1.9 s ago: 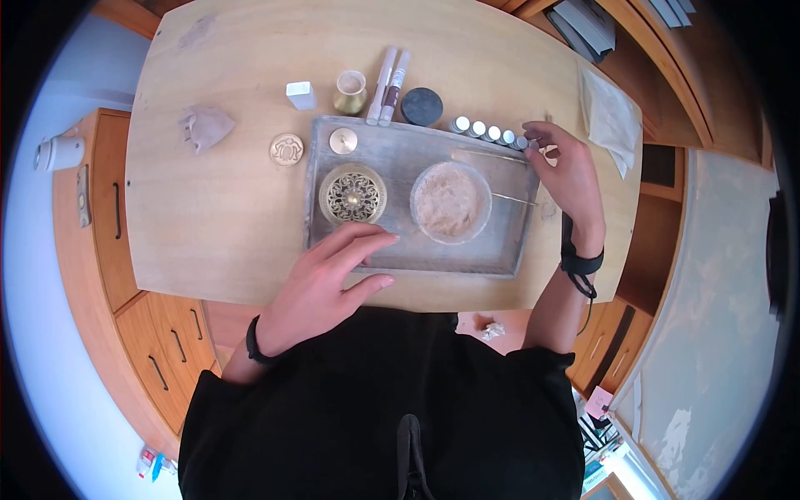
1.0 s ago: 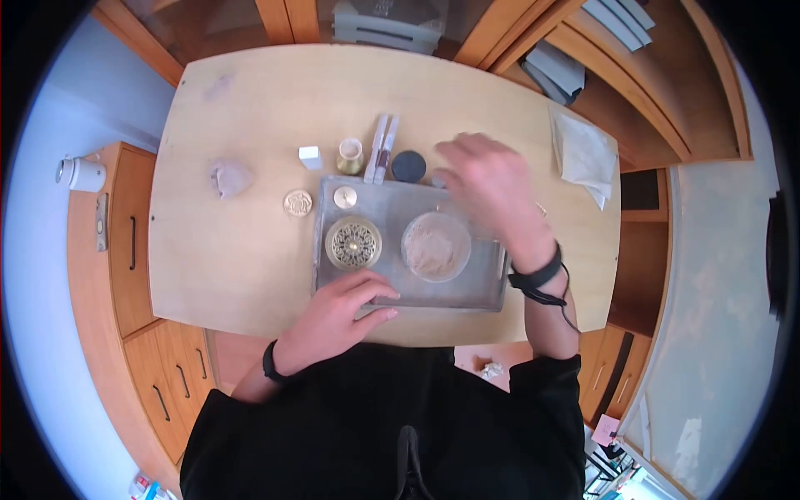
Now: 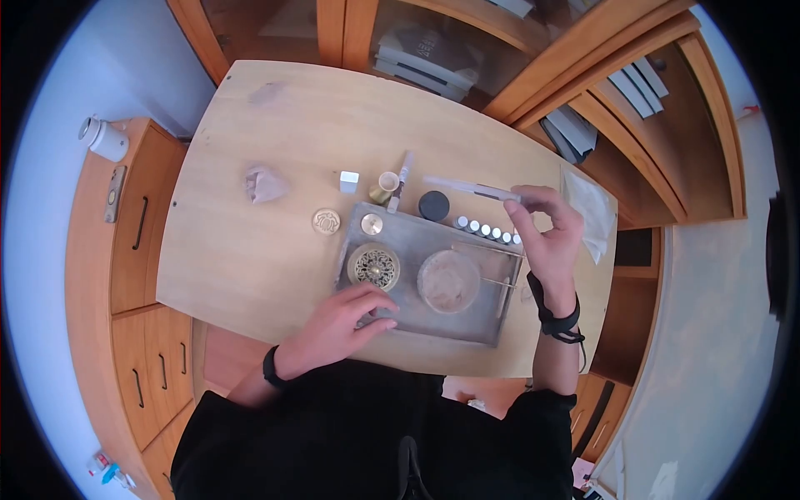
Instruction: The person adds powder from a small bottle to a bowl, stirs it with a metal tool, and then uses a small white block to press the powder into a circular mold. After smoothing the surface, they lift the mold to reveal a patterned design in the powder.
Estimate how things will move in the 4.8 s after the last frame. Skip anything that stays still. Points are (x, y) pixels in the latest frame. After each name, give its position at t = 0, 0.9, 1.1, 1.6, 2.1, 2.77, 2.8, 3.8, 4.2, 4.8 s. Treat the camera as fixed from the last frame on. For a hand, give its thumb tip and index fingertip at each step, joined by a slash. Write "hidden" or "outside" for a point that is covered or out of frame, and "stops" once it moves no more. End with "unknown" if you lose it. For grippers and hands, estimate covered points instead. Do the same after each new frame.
translucent slim tube: (475, 189) (442, 339) (437, 348) (422, 345) (421, 354) hidden hidden (414, 347) (423, 346) (408, 324)
small tube stopper: hidden hidden hidden hidden hidden hidden hidden hidden (429, 351) (518, 323)
left hand: (392, 325)/(391, 311) (416, 350)/(432, 323) (422, 359)/(434, 339) (415, 359)/(407, 348) (414, 367)/(408, 367) (391, 374)/(391, 373) (392, 372)/(392, 369) (400, 358)/(405, 344) (412, 354)/(421, 340) (403, 330)/(408, 313)
right hand: (503, 208)/(511, 196) (448, 350)/(465, 335) (430, 353)/(458, 349) (426, 338)/(432, 350) (424, 353)/(427, 361) (403, 364)/(412, 362) (404, 361)/(413, 359) (427, 349)/(430, 350) (435, 358)/(450, 355) (517, 328)/(522, 323)

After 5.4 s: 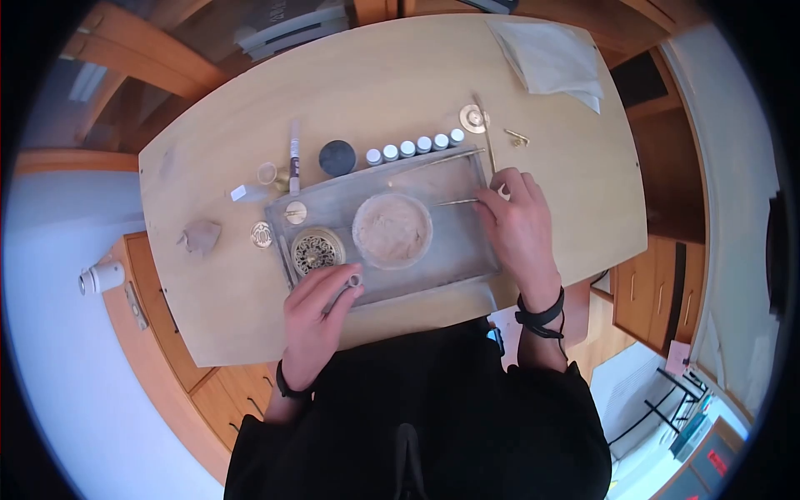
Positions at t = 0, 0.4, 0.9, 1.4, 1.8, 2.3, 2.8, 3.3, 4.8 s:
translucent slim tube: (342, 291) (349, 281) (353, 271) (359, 270) stops
long gold spoon: (470, 200) (498, 194) (458, 199) (439, 225) (462, 225) (463, 220) (457, 231) (435, 263) (448, 236)
left hand: (356, 291)/(353, 266) (359, 282)/(355, 258) (363, 278)/(357, 255) stops
right hand: (482, 207)/(482, 192) (505, 194)/(506, 188) (500, 183)/(489, 181) (441, 228)/(448, 215) (465, 217)/(475, 213) (475, 211)/(471, 211) (478, 216)/(473, 218) (451, 263)/(444, 260) (472, 227)/(462, 227)

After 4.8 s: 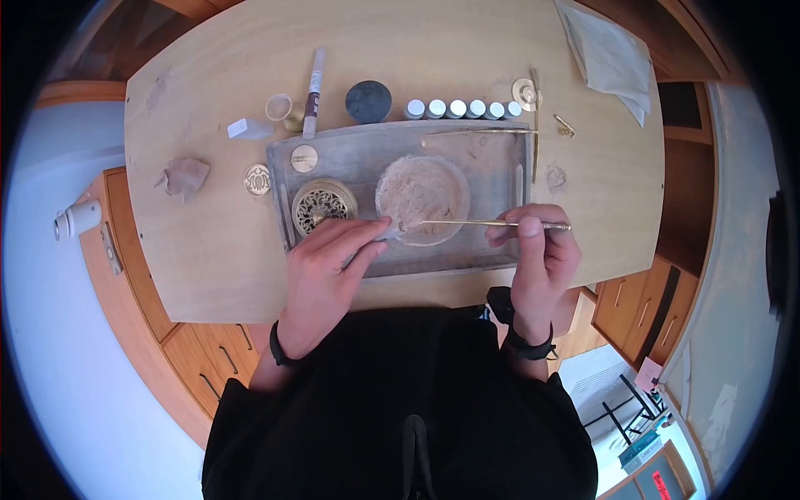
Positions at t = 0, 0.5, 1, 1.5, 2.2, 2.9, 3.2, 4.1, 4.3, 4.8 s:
long gold spoon: (492, 222) (499, 237) (497, 215) (507, 226) (475, 258) (497, 220) (499, 227) (506, 224) (495, 233) (492, 221)
left hand: (380, 248)/(383, 221) (381, 246)/(382, 221) (369, 254)/(368, 235) (380, 246)/(377, 225) (376, 244)/(374, 221) (379, 245)/(379, 221) (381, 245)/(381, 223) (380, 246)/(379, 224) (381, 246)/(380, 223) (375, 247)/(372, 223)
right hand: (525, 220)/(512, 216) (526, 247)/(512, 238) (526, 211)/(512, 209) (551, 221)/(531, 220) (497, 272)/(489, 261) (533, 216)/(517, 212) (539, 227)/(523, 220) (549, 221)/(531, 219) (540, 230)/(522, 225) (522, 223)/(509, 217)

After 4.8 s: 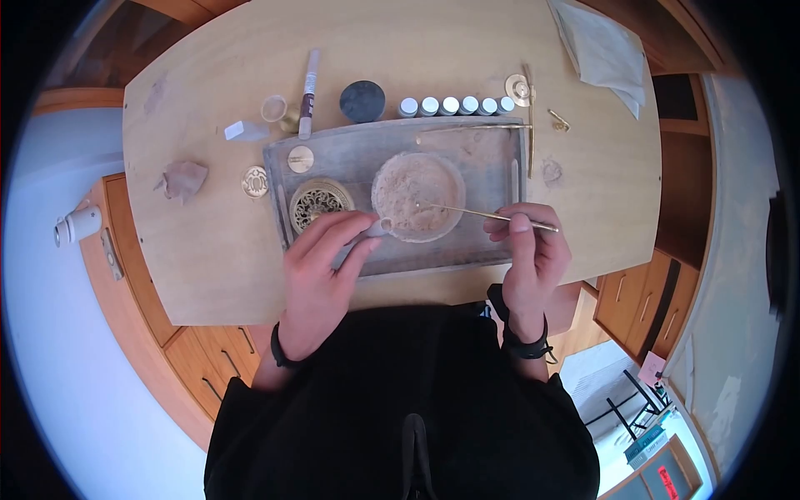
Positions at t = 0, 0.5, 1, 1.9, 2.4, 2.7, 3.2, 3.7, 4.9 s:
long gold spoon: (488, 215) (504, 220) (484, 258) (503, 219) (493, 236) (512, 236) (493, 214) (496, 237) (492, 241)
right hand: (517, 216)/(504, 210) (552, 216)/(530, 214) (530, 270)/(514, 255) (544, 214)/(524, 212) (544, 242)/(524, 233) (549, 250)/(530, 236) (521, 208)/(508, 207) (547, 245)/(526, 236) (542, 254)/(524, 239)

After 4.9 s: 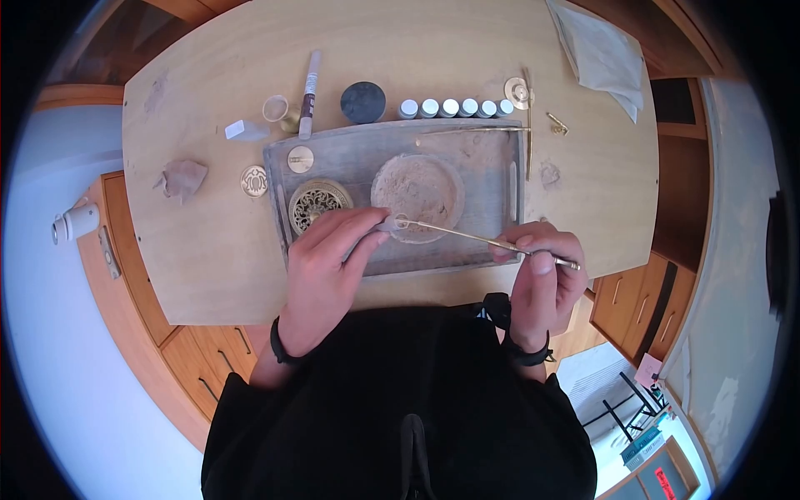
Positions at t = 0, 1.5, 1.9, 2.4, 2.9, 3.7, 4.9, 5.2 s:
long gold spoon: (490, 242) (488, 216) (501, 215) (491, 245) (483, 226) (502, 228) (504, 235) (497, 239)
right hand: (540, 255)/(522, 240) (498, 213)/(487, 209) (545, 216)/(527, 212) (534, 258)/(524, 244) (499, 218)/(488, 219) (554, 227)/(531, 224) (556, 238)/(534, 237) (546, 255)/(531, 244)

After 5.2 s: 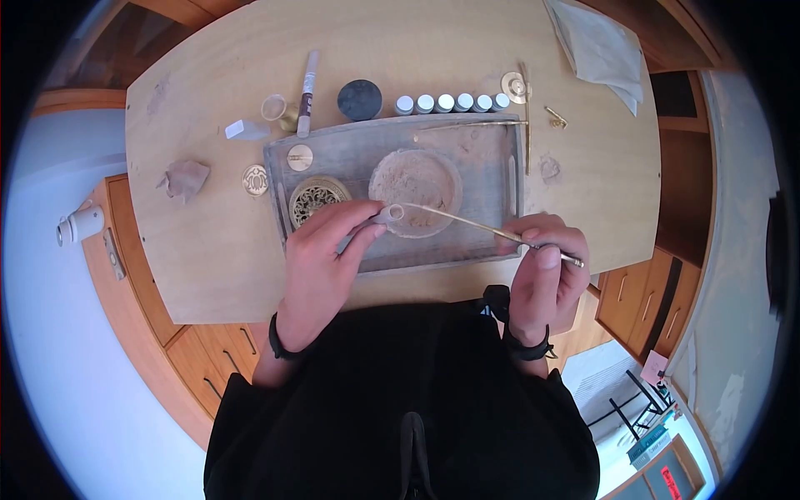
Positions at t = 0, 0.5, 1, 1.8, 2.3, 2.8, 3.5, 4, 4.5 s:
long gold spoon: (492, 230) (489, 209) (490, 223) (480, 205) (490, 226) (483, 214) (488, 234) (482, 212) (490, 224)
right hand: (543, 246)/(528, 235) (516, 204)/(501, 204) (545, 227)/(524, 221) (514, 194)/(497, 197) (549, 232)/(526, 223) (499, 208)/(487, 208) (540, 247)/(521, 235) (501, 204)/(489, 206) (547, 229)/(526, 222)

